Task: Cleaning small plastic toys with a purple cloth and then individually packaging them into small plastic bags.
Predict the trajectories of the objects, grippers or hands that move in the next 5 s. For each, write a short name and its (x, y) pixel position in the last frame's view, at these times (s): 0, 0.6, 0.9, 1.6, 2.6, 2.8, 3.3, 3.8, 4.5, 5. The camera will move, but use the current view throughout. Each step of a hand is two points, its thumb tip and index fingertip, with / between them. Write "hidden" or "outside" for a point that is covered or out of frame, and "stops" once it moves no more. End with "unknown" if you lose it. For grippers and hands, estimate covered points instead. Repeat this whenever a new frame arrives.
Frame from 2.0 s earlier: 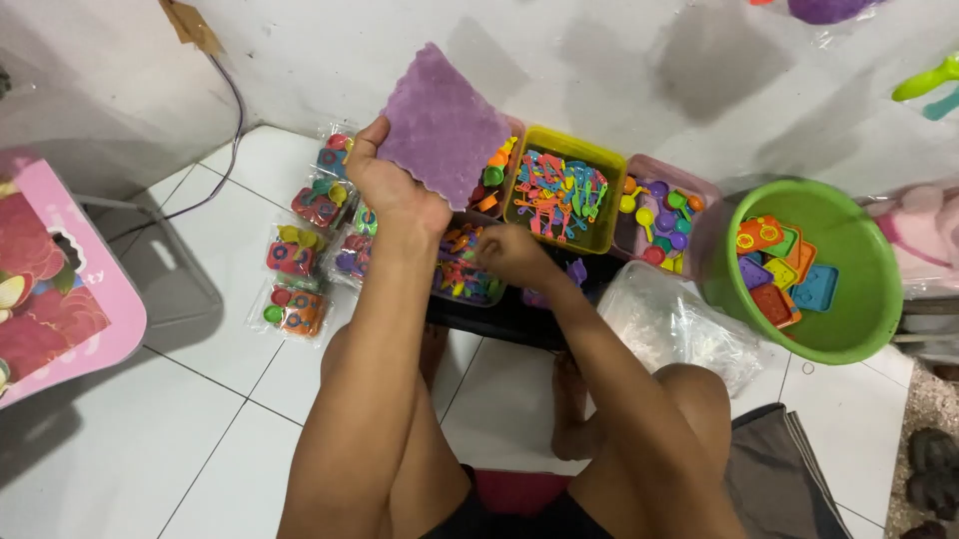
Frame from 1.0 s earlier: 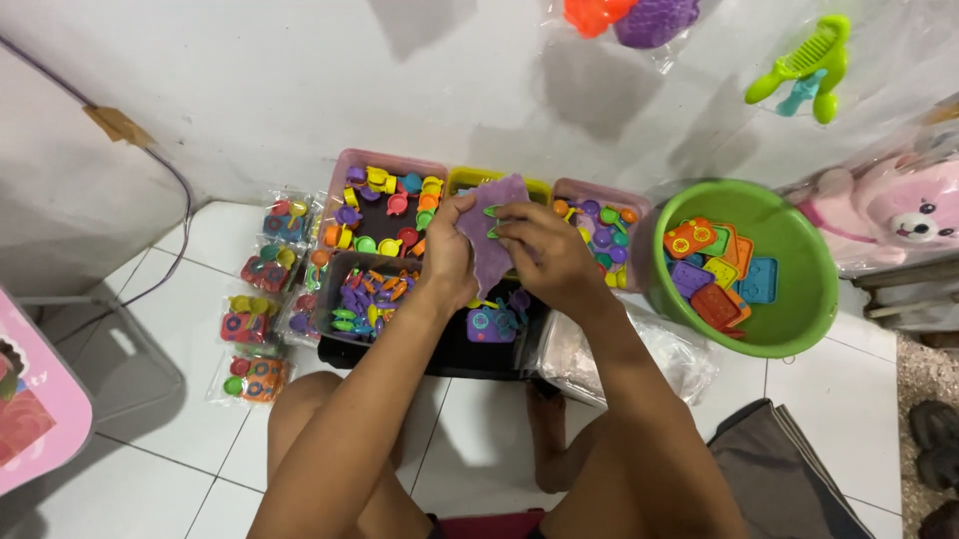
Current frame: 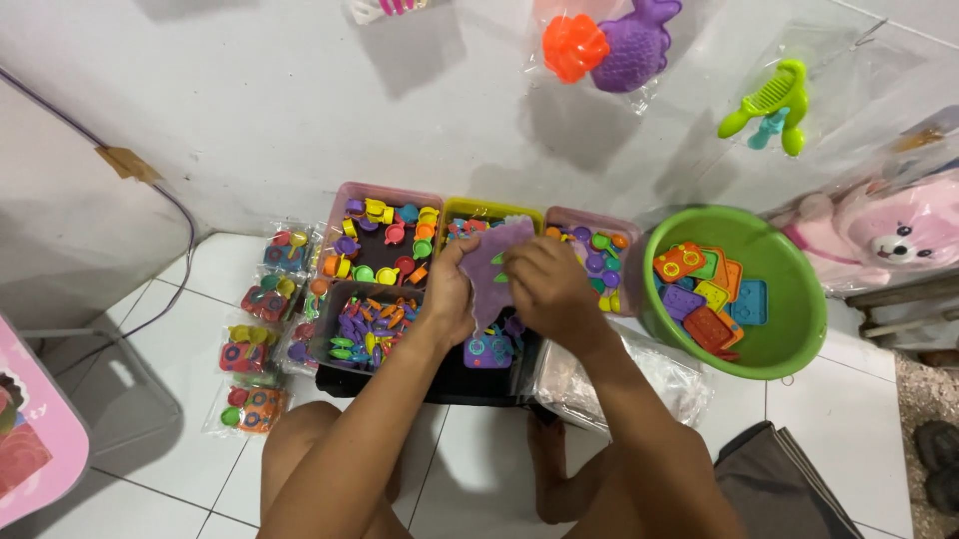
left hand: (474, 234)/(490, 246) (473, 240)/(493, 248) (479, 235)/(501, 245) (480, 240)/(494, 254) (480, 243)/(496, 252) (494, 241)/(515, 247) (489, 250)/(504, 255) (490, 253)/(503, 258) (483, 247)/(501, 255) (474, 245)/(493, 251)

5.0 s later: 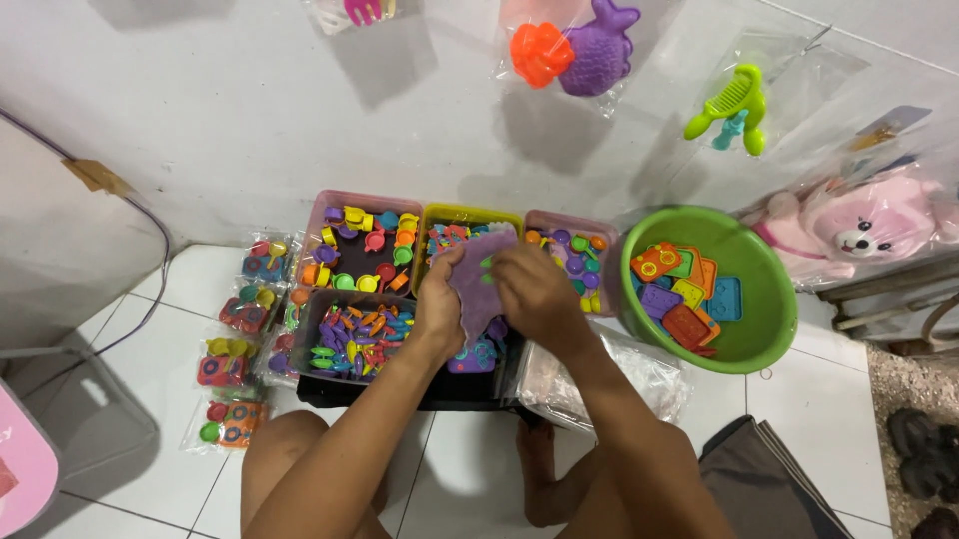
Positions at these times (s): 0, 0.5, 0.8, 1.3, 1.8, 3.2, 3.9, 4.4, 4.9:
purple cloth: (478, 279) (479, 289) (477, 285) (472, 274) (476, 275) (473, 284) (471, 296) (465, 284) (379, 227)
small green plastic toy: (487, 271) (481, 264) (483, 267) (475, 277) (492, 263) (487, 272) (477, 283) (495, 261) (475, 296)
left hand: (452, 246)/(472, 252) (463, 252)/(482, 253) (458, 247)/(476, 255) (452, 243)/(472, 249) (455, 239)/(477, 247) (455, 245)/(472, 254) (462, 247)/(480, 260) (440, 240)/(457, 244) (306, 201)/(332, 198)
right hand: (498, 270)/(490, 272) (486, 265)/(483, 269) (489, 270)/(491, 271) (484, 280)/(480, 284) (499, 265)/(497, 267) (495, 274)/(491, 277) (483, 283)/(483, 289) (500, 267)/(502, 268) (467, 306)/(474, 277)

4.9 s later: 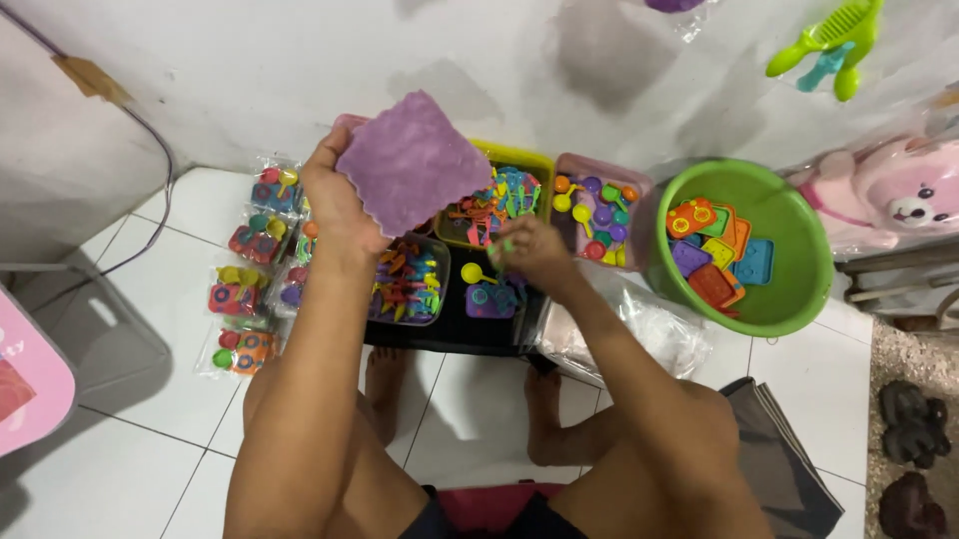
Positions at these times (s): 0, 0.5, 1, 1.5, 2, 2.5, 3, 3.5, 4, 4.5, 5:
purple cloth: (411, 163) (389, 147) (309, 120) (305, 141) (364, 153) (366, 154) (331, 125) (334, 122) (344, 124) stops
small green plastic toy: (502, 249) (458, 263) (458, 263) (458, 263) (458, 263) (458, 263) (458, 263) (458, 263) (458, 263) (458, 263) hidden
small red plastic toy: hidden hidden hidden hidden hidden hidden hidden hidden (409, 282) (408, 263) (408, 240)
left hand: (335, 125)/(362, 125) (294, 111)/(329, 143) (201, 140)/(258, 96) (242, 142)/(272, 105) (285, 140)/(308, 108) (309, 142)/(327, 114) (283, 135)/(299, 111) (277, 136)/(290, 95) (286, 133)/(317, 102) (289, 130)/(333, 111) (290, 125)/(347, 118)
right hand: (494, 259)/(503, 229) (459, 241)/(445, 240) (342, 148)/(361, 157) (305, 164)/(325, 185) (358, 179)/(406, 229) (385, 400)/(391, 411) (466, 476)/(492, 450) (398, 257)/(398, 257) (409, 263)/(412, 264) (385, 269)/(408, 276) (412, 242)/(418, 234)

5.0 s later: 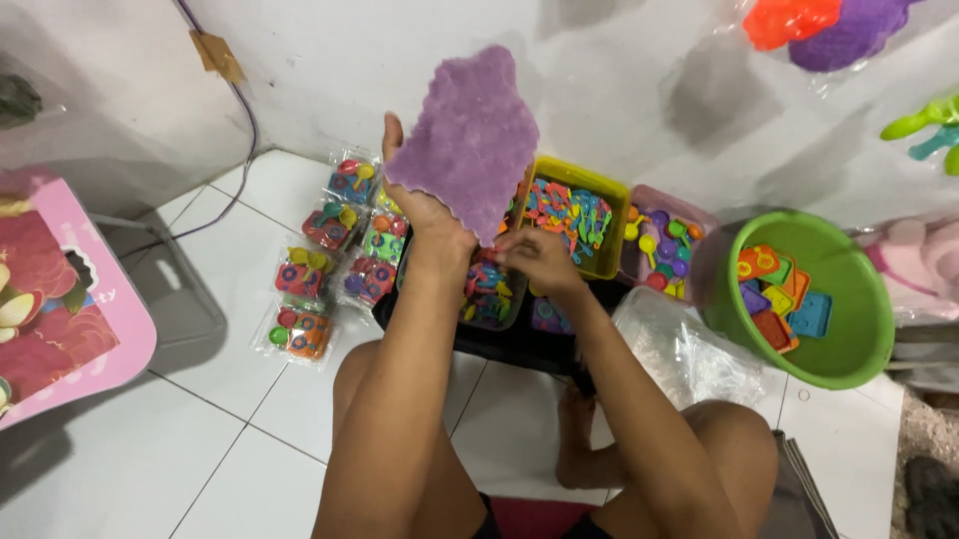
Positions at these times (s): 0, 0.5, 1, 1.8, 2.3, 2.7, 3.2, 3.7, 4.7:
purple cloth: (469, 139) (558, 216) (587, 232) (597, 251) (600, 251) (615, 250) stops
small red plastic toy: (490, 255) (586, 205) (608, 233) (636, 236) (631, 240) (653, 232) (645, 234) (633, 245) (640, 237)
left hand: (417, 134)/(466, 134) (511, 159)/(563, 173) (571, 192)/(584, 203) (589, 207)/(604, 216) (595, 214)/(612, 220) (609, 211)/(624, 218) (609, 220)/(621, 229) (610, 224)/(625, 237) (614, 218)/(627, 228)
right hand: (494, 257)/(500, 250) (589, 226)/(590, 227) (616, 241)/(609, 235) (639, 244)/(632, 245) (641, 247)/(626, 249) (660, 244)/(649, 244) (651, 242)/(641, 245) (646, 254)/(633, 257) (652, 246)/(639, 248)

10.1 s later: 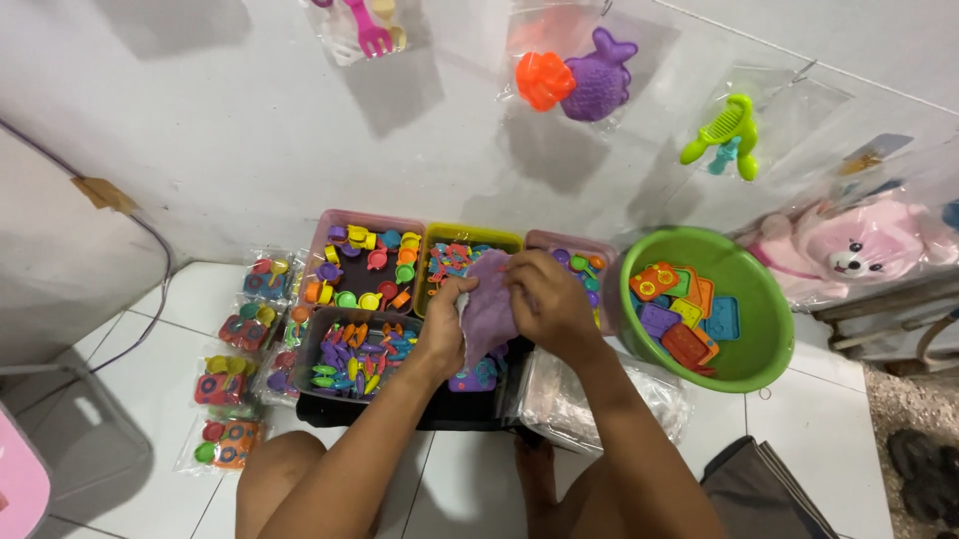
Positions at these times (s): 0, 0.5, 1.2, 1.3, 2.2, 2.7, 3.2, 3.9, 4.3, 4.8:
left hand: (473, 274)/(490, 283) (472, 274)/(491, 283) (460, 266)/(482, 269) (461, 265)/(482, 269) (458, 265)/(478, 270) (459, 263)/(479, 268) (457, 266)/(477, 268) (457, 267)/(474, 271) (460, 265)/(478, 269) (466, 269)/(485, 273)
right hand: (513, 282)/(508, 287) (499, 295)/(490, 299) (505, 295)/(498, 296) (511, 288)/(502, 290) (506, 288)/(494, 292) (517, 277)/(508, 281) (506, 290)/(495, 295) (503, 281)/(496, 289) (506, 283)/(497, 287) (509, 279)/(504, 285)

